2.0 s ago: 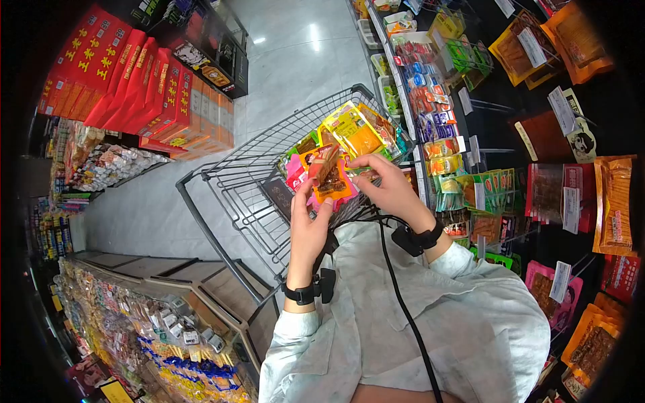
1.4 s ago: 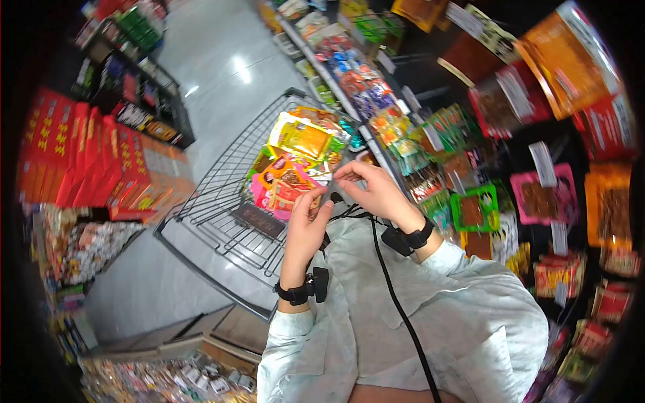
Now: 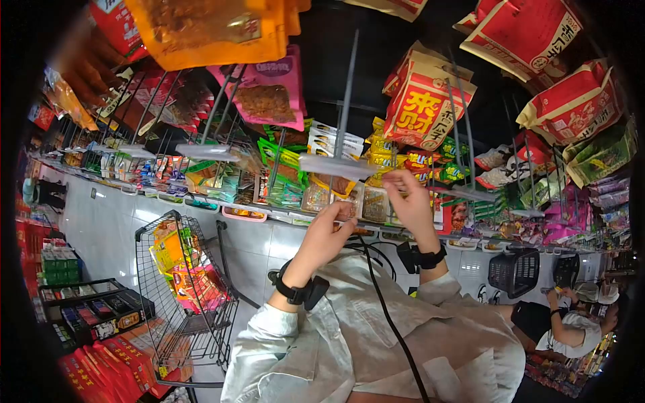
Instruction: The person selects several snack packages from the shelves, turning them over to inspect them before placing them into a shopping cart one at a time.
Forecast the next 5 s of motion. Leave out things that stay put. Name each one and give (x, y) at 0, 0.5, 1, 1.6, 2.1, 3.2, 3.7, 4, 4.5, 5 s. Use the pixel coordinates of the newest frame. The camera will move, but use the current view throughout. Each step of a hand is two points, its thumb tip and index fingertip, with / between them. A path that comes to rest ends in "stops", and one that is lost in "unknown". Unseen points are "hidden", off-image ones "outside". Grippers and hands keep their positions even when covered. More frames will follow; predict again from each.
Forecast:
red sunflower seed bag with yellow characters: (425, 106) (428, 107) (429, 111) (430, 121) (430, 119) (427, 116) (431, 144) (436, 174) (444, 195) (383, 223)
left hand: (353, 222)/(349, 207) (407, 148)/(381, 112) (413, 156)/(395, 122) (413, 167)/(396, 131) (358, 208)/(360, 199) (317, 253)/(316, 239) (317, 244)/(317, 233) (315, 253)/(316, 243) (305, 265)/(308, 256) (290, 279)/(291, 268)
right hand: (387, 184)/(387, 175) (425, 163)/(450, 144) (428, 164)/(438, 159) (437, 169)/(447, 157) (436, 168)/(442, 159) (435, 165)/(438, 156) (435, 188)/(439, 172) (437, 213)/(443, 196) (434, 233)/(440, 216) (370, 266)/(374, 250)

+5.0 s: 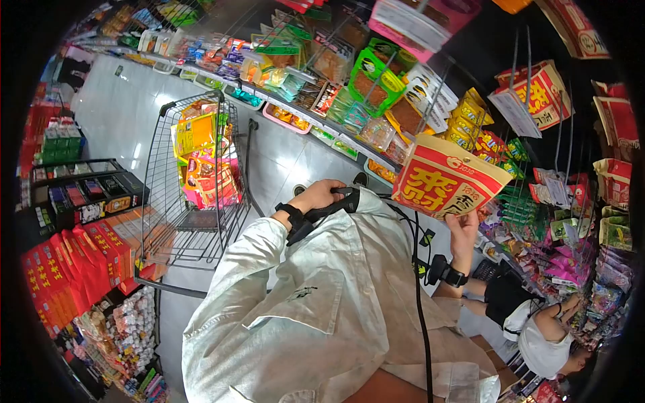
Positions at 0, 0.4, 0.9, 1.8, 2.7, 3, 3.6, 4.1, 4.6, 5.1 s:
red sunflower seed bag with yellow characters: (446, 181) (404, 149) (322, 138) (211, 181) (194, 173) stops
red sunflower seed bag with yellow characters: (536, 96) (536, 96) (536, 96) (536, 96) (536, 96) (536, 96) (536, 96) (536, 96) (527, 101) (510, 161)
left hand: (342, 198)/(345, 187) (307, 216)/(309, 175) (257, 219)/(248, 187) (165, 182)/(168, 181) (201, 183)/(204, 174) (237, 176)/(242, 167) (363, 158)/(365, 150) (490, 129)/(489, 105) (510, 114)/(508, 85) (510, 175)/(505, 159)
right hand: (448, 213)/(456, 200) (378, 204)/(384, 178) (292, 189)/(287, 163) (171, 144)/(170, 139) (226, 153)/(227, 142) (291, 169)/(293, 156) (450, 158)/(450, 150) (527, 146)/(538, 139) (527, 142)/(537, 134) (521, 190)/(529, 187)

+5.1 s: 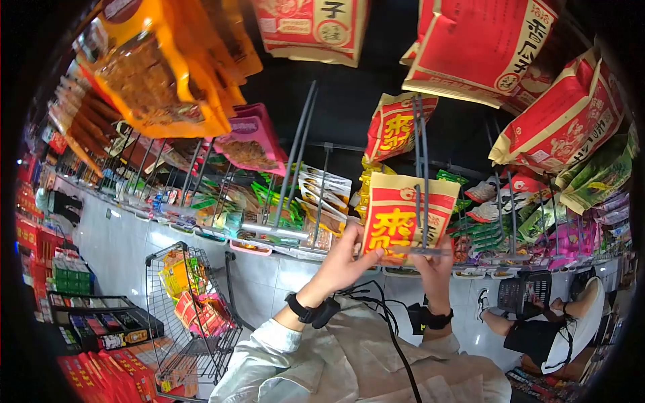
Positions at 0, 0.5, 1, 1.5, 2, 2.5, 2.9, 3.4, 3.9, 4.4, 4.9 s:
red sunflower seed bag with yellow characters: (408, 219) (396, 268) (280, 293) (233, 307) (197, 330) (190, 319) stops
left hand: (381, 250)/(370, 237) (348, 327)/(337, 308) (235, 348)/(230, 339) (189, 351)/(193, 346) (155, 345)/(158, 342) (158, 334)/(161, 331) (192, 337)/(195, 333) (238, 317)/(243, 313) (262, 274)/(265, 269) (281, 244)/(282, 239) (305, 212)/(307, 197)
right hand: (415, 252)/(428, 240) (389, 321)/(402, 314) (263, 353)/(263, 331) (198, 354)/(193, 334) (152, 323)/(149, 315) (171, 316)/(169, 309) (215, 337)/(213, 327) (281, 313)/(282, 303) (324, 229)/(324, 222) (329, 218)/(333, 205) (334, 228)/(337, 218)

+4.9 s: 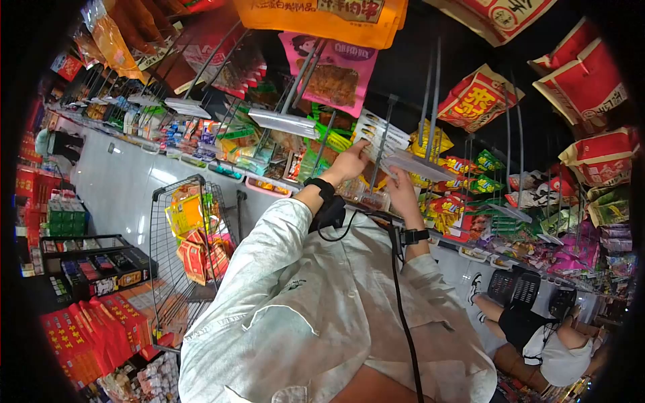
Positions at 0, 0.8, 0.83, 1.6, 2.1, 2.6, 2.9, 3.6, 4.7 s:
white and yellow packet of brown snack: (375, 163) (368, 183) (368, 185) (368, 209) (339, 222) (281, 237) (254, 235) (203, 224) (203, 224)
left hand: (364, 157)/(367, 143) (366, 167)/(372, 155) (364, 169)/(369, 158) (348, 206)/(353, 202) (301, 240)/(304, 235) (223, 271)/(225, 266) (196, 260)/(199, 257) (182, 250)/(183, 243) (318, 280)/(321, 274)
right hand: (388, 179)/(391, 170) (390, 189)/(386, 185) (390, 191)/(386, 187) (393, 208)/(388, 205) (342, 246)/(337, 243) (253, 271)/(249, 265) (219, 251)/(216, 247) (197, 226)/(193, 220) (354, 285)/(352, 278)

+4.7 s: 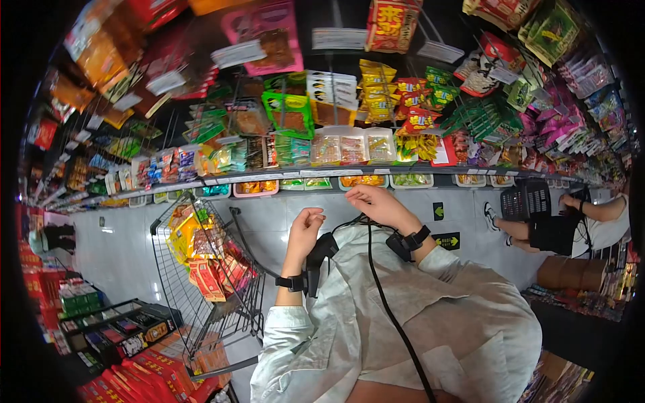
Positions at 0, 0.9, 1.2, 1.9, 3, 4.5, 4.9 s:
small red snack packet: (419, 123) (436, 109) (430, 116) (432, 130) (403, 174) (199, 280) (207, 284)
left hand: (320, 217)/(321, 212) (418, 128)/(409, 105) (411, 128)/(406, 108) (413, 129)/(417, 127) (393, 176)/(395, 175) (189, 300)/(188, 297) (183, 283)/(184, 280)
right hand: (353, 202)/(349, 197) (444, 112)/(443, 109) (443, 112)/(439, 115) (452, 118)/(442, 126) (420, 168)/(417, 167) (174, 274)/(174, 273) (179, 252)/(178, 251)

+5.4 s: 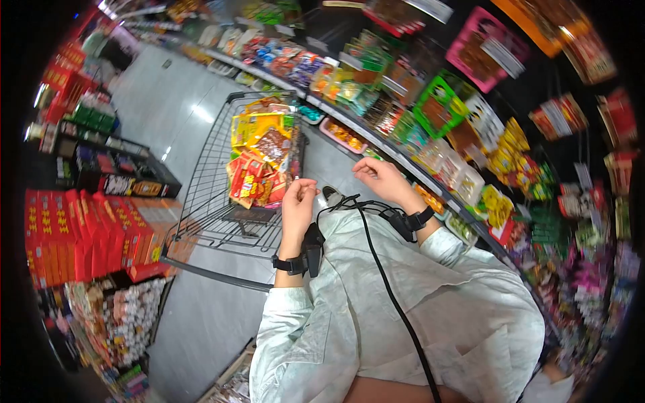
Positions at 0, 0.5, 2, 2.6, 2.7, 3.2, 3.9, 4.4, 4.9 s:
small yellow snack packet: hidden hidden (510, 163) (509, 185) (512, 188) (503, 198) (406, 194) (307, 147) (257, 114)
left hand: (313, 185)/(315, 183) (400, 212)/(403, 210) (509, 156)/(501, 152) (509, 171)/(502, 175) (510, 173)/(503, 179) (494, 194)/(492, 193) (393, 184)/(393, 184) (290, 155)/(292, 153) (271, 128)/(268, 125)
right hand: (360, 175)/(357, 170) (442, 229)/(440, 223) (525, 166)/(518, 164) (521, 184)/(514, 182) (527, 185)/(518, 187) (517, 202)/(510, 199) (429, 187)/(420, 185) (320, 133)/(312, 133) (289, 109)/(283, 109)

